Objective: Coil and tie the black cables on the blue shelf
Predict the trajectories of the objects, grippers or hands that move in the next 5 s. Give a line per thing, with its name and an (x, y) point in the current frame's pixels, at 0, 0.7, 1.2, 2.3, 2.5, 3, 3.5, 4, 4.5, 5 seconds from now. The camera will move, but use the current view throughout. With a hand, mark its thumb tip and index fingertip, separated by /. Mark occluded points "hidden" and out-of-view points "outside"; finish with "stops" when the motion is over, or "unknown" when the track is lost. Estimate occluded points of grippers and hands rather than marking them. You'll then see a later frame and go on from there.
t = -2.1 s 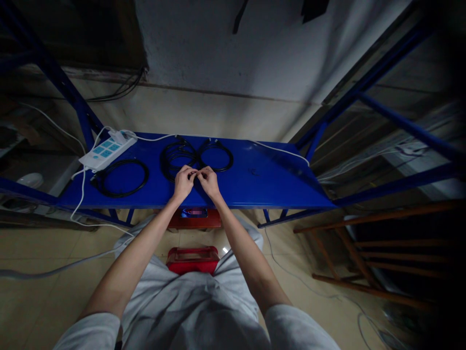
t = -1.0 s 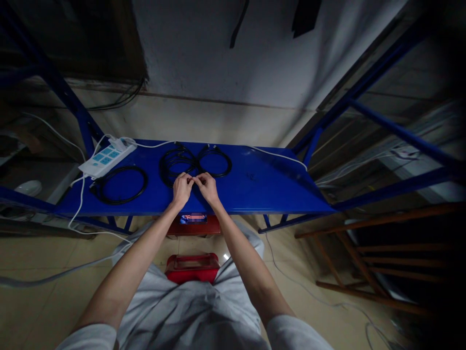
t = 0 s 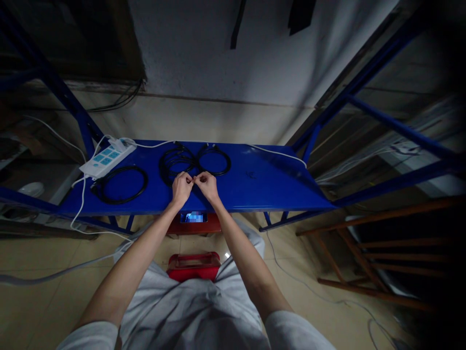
thin twist tie: (194, 179) (196, 180) (192, 176) (198, 176) (200, 178) (208, 181) (199, 182) hidden hidden hidden
left hand: (193, 178)/(192, 183) (195, 181)/(196, 181) (188, 177)/(187, 175) (182, 184)/(182, 178) (180, 189)/(181, 187) (204, 190)/(203, 187) (195, 188)/(188, 190) (197, 189)/(197, 189) stops
right hand: (195, 177)/(196, 180) (198, 179)/(197, 180) (198, 179)/(197, 181) (203, 172)/(201, 174) (212, 173)/(209, 172) (208, 174)/(210, 182) (205, 158)/(205, 163) (254, 173)/(253, 168) (250, 176)/(250, 176) (256, 176)/(254, 177)

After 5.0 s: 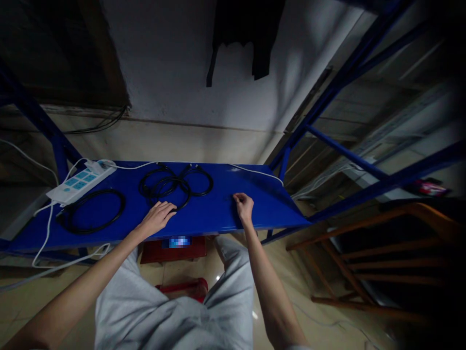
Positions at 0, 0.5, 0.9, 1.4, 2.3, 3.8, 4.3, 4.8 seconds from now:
right hand: (235, 195)/(234, 196) (239, 194)/(235, 191) (232, 192)/(233, 192) (232, 191)/(233, 193) (228, 186)/(231, 185) (176, 197)/(173, 197) (177, 200)/(174, 205) (180, 201)/(174, 200)

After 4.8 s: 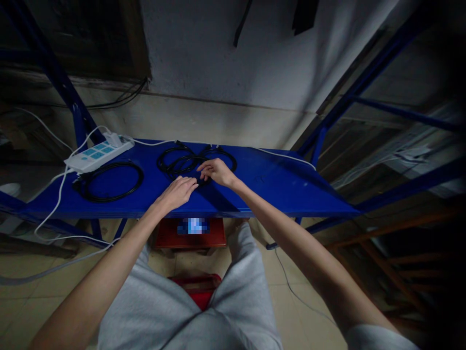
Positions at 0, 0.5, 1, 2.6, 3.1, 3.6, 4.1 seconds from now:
left hand: (197, 185)/(196, 189) (197, 186)/(195, 189) (195, 186)/(194, 187) (197, 186)/(197, 189) (193, 182)/(195, 185) (192, 177)/(191, 181) (191, 177)/(192, 181)
right hand: (205, 174)/(198, 173) (203, 177)/(199, 178) (201, 183)/(196, 184) (200, 181)/(195, 182) (195, 178)/(195, 178) (190, 178)/(196, 175) (192, 181)/(194, 170)

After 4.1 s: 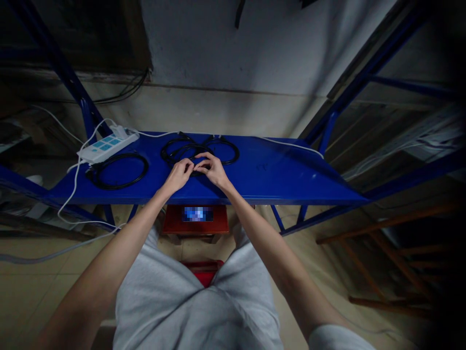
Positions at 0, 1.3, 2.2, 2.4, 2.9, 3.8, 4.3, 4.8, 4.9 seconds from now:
left hand: (193, 165)/(194, 169) (195, 170)/(197, 173) (199, 173)/(197, 176) (198, 171)/(198, 175) (198, 169)/(195, 170) (193, 169)/(191, 171) (195, 170)/(192, 170) (199, 171)/(199, 173) (199, 173)/(198, 174)
right hand: (194, 169)/(196, 158) (194, 171)/(197, 168) (196, 165)/(197, 164) (193, 168)/(196, 167) (192, 167)/(196, 169) stops

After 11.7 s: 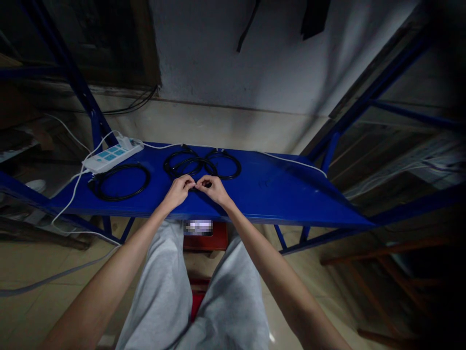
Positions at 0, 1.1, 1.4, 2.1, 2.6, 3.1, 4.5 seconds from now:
left hand: (194, 183)/(194, 186) (196, 181)/(198, 184) (196, 182)/(198, 184) (198, 191)/(199, 183) (199, 191)/(199, 182) (199, 187)/(198, 178) (193, 186)/(195, 175)
right hand: (195, 185)/(197, 186) (194, 185)/(196, 186) (194, 185)/(197, 187) (196, 184)/(197, 186) (197, 184)/(197, 186) (201, 183)/(197, 178) (199, 186)/(203, 169)

